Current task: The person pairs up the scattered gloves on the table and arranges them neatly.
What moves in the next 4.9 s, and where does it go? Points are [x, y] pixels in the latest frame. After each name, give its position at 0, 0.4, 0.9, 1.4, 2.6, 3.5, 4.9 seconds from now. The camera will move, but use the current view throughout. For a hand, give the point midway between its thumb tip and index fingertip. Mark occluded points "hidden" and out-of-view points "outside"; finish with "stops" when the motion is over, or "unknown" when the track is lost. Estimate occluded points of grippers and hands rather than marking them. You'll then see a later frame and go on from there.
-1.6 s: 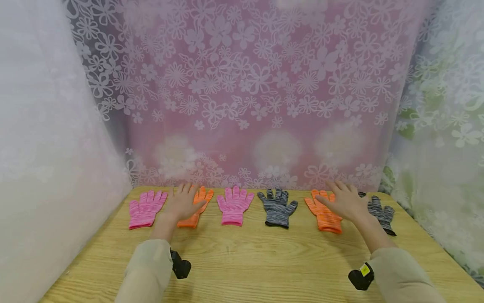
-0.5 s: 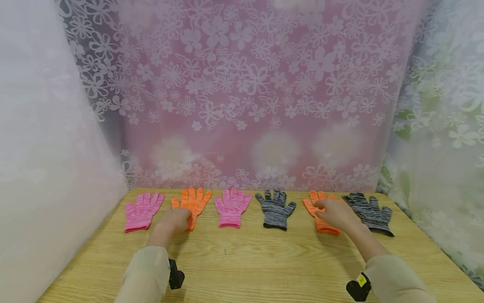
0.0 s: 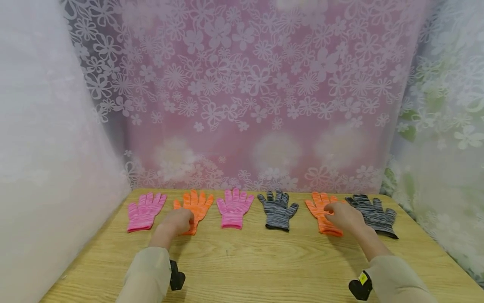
orange knit glove: [190, 211] [188, 211] [184, 211] [179, 206] [175, 210] [195, 240] [192, 250]
orange knit glove: [324, 215] [324, 215] [325, 215] [326, 214] [338, 204] [307, 198] [271, 209]
right hand: [328, 213] [330, 213] [329, 217] [327, 223] [342, 196] [312, 192] [277, 204]

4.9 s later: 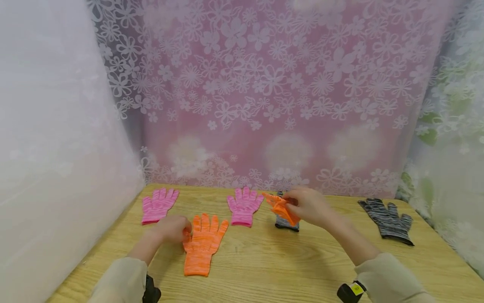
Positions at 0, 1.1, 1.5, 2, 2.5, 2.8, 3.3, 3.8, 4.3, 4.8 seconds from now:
orange knit glove: [281, 208] [223, 224] [213, 227] [201, 235] [205, 239] stops
right hand: [288, 204] [227, 217] [218, 220] [206, 234] [200, 250] [199, 255] [200, 260] [200, 259] [203, 265] [200, 259]

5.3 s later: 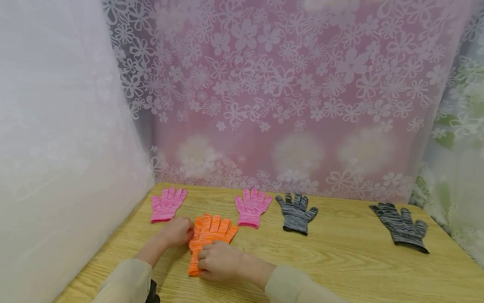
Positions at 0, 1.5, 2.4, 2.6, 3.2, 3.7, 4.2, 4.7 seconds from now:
left hand: [197, 232] [214, 221] [207, 216] [204, 219] [203, 224] [207, 224] [209, 227] [209, 235]
right hand: [207, 272] [213, 272] [214, 272] [213, 273] [212, 272] [213, 270] [234, 235] [235, 230]

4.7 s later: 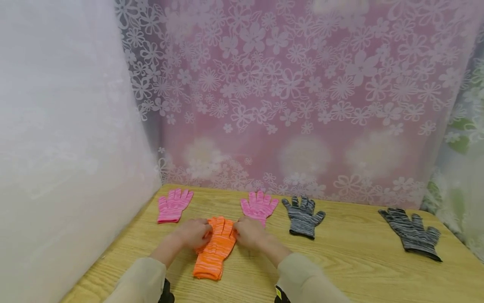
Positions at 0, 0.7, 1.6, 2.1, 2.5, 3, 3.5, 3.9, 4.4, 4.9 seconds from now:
left hand: [215, 237] [215, 238] [215, 237] [214, 237] [213, 235] [221, 220] [227, 220] [224, 217] [222, 222] [222, 228]
right hand: [241, 232] [243, 234] [238, 231] [230, 240] stops

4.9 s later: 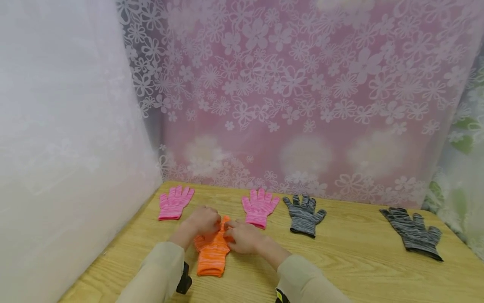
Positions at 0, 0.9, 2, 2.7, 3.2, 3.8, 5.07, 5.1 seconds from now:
left hand: [222, 226] [223, 227] [223, 240] [223, 241] [223, 241] [222, 241] [210, 223] [211, 222]
right hand: [231, 241] [231, 240] [235, 226] [231, 225] [234, 227] [242, 227] [227, 249] [227, 249]

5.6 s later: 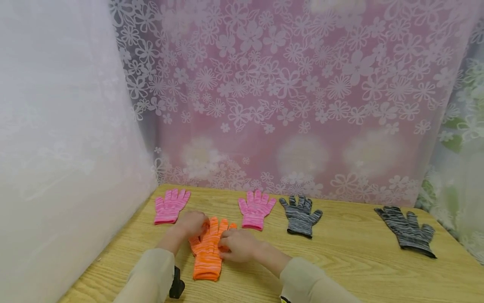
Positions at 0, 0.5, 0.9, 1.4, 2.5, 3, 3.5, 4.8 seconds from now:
left hand: [211, 228] [209, 227] [209, 227] [210, 229] [199, 231] [199, 230] [201, 230] [222, 220]

